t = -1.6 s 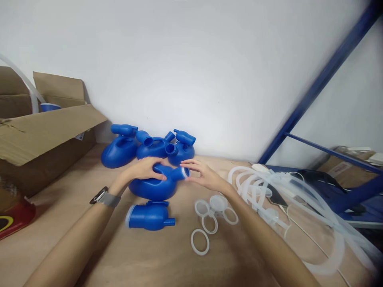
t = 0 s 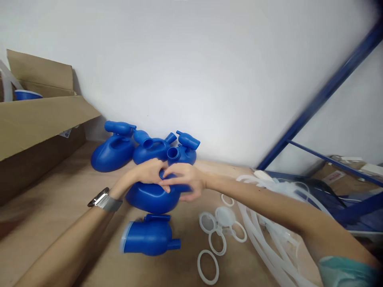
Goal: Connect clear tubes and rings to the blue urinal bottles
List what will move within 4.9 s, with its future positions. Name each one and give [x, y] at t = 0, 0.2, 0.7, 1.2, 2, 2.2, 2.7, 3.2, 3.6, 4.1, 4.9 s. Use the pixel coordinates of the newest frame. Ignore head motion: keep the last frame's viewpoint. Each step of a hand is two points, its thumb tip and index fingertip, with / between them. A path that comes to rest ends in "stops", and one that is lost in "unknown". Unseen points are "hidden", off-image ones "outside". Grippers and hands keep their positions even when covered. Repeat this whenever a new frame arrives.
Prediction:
clear tube with cap: [319, 241] [319, 241] [319, 241] [302, 232] [365, 222] outside [364, 157] [255, 209] [242, 204] [253, 193] [239, 179]
right hand: [178, 201]/[160, 188] [173, 174]/[166, 168] [258, 209]/[252, 204] [280, 227]/[280, 224] [346, 194]/[345, 203] outside [382, 151]/[373, 139] [234, 184]/[227, 173] [232, 208]/[217, 205] [228, 173]/[219, 177] [196, 183]/[188, 166]

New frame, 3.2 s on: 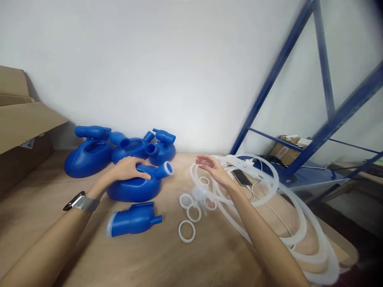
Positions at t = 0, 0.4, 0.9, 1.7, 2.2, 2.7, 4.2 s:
clear tube with cap: [200, 171] [202, 175] [203, 163] [194, 155] [193, 153] [191, 150] [193, 154]
right hand: [202, 165]/[197, 158] [205, 186]/[194, 186] [198, 157]/[192, 162] [173, 170]/[164, 157] [170, 177]/[162, 160] [173, 173]/[160, 164] [162, 167]/[159, 159]

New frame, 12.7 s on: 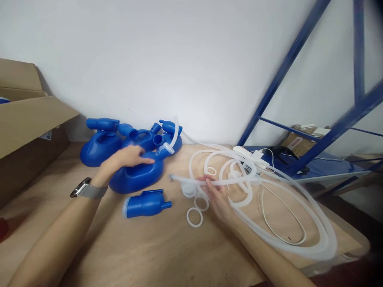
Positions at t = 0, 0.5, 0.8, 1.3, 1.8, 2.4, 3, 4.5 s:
blue urinal bottle: [136, 172] [129, 169] [138, 166] stops
clear tube with cap: [230, 181] [236, 175] [240, 176] [242, 170] [241, 175] [245, 171] [246, 151] [271, 149]
blue receiver cup with handle: [145, 204] [145, 204] [146, 207] [167, 166] [168, 155] [170, 174] [178, 176] [183, 169]
left hand: [156, 162]/[141, 162] [139, 156]/[137, 147] [157, 211]/[174, 187] [166, 170]/[173, 153] [161, 159]/[160, 145] [171, 164]/[170, 142] [195, 187]/[191, 165] [200, 187]/[201, 158]
right hand: [206, 178]/[204, 175] [228, 172]/[220, 171] [229, 172]/[230, 172] [237, 160]/[222, 161] [230, 167]/[221, 167] [244, 164]/[230, 170] [245, 131]/[235, 155] [247, 137]/[245, 162]

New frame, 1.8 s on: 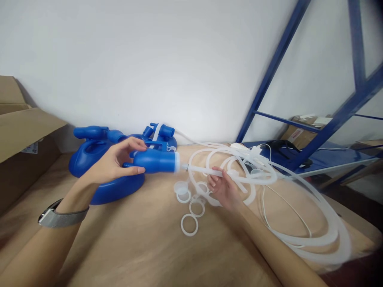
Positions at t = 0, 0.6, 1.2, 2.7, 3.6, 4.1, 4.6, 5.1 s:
clear tube with cap: [233, 177] [238, 173] [236, 153] [256, 151] [270, 150] [263, 156] [244, 149] [248, 155]
blue receiver cup with handle: [156, 161] [158, 183] [166, 184] [169, 177] [171, 178] [172, 179] [175, 202] [168, 172]
left hand: [144, 167]/[143, 152] [152, 173]/[155, 148] [181, 196]/[178, 172] [186, 196]/[186, 164] unknown
right hand: [221, 169]/[213, 170] [236, 166]/[223, 172] [232, 130]/[224, 157] [229, 139]/[231, 167] [244, 128]/[231, 166] [225, 137]/[225, 171] [211, 141]/[214, 170] [225, 134]/[211, 149]

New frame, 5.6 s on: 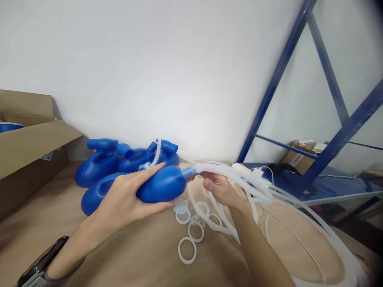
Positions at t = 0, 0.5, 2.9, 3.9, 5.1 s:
blue urinal bottle: [105, 193] [105, 193] [114, 190] [98, 192] [80, 190]
clear tube with cap: [230, 173] [231, 173] [109, 162] [124, 153] [137, 197]
blue receiver cup with handle: hidden [166, 185] [100, 170] [83, 175] [83, 175]
right hand: [202, 180]/[188, 176] [192, 175]/[187, 179] [132, 183]/[129, 163] [102, 193]/[122, 168] [182, 265]/[170, 220]

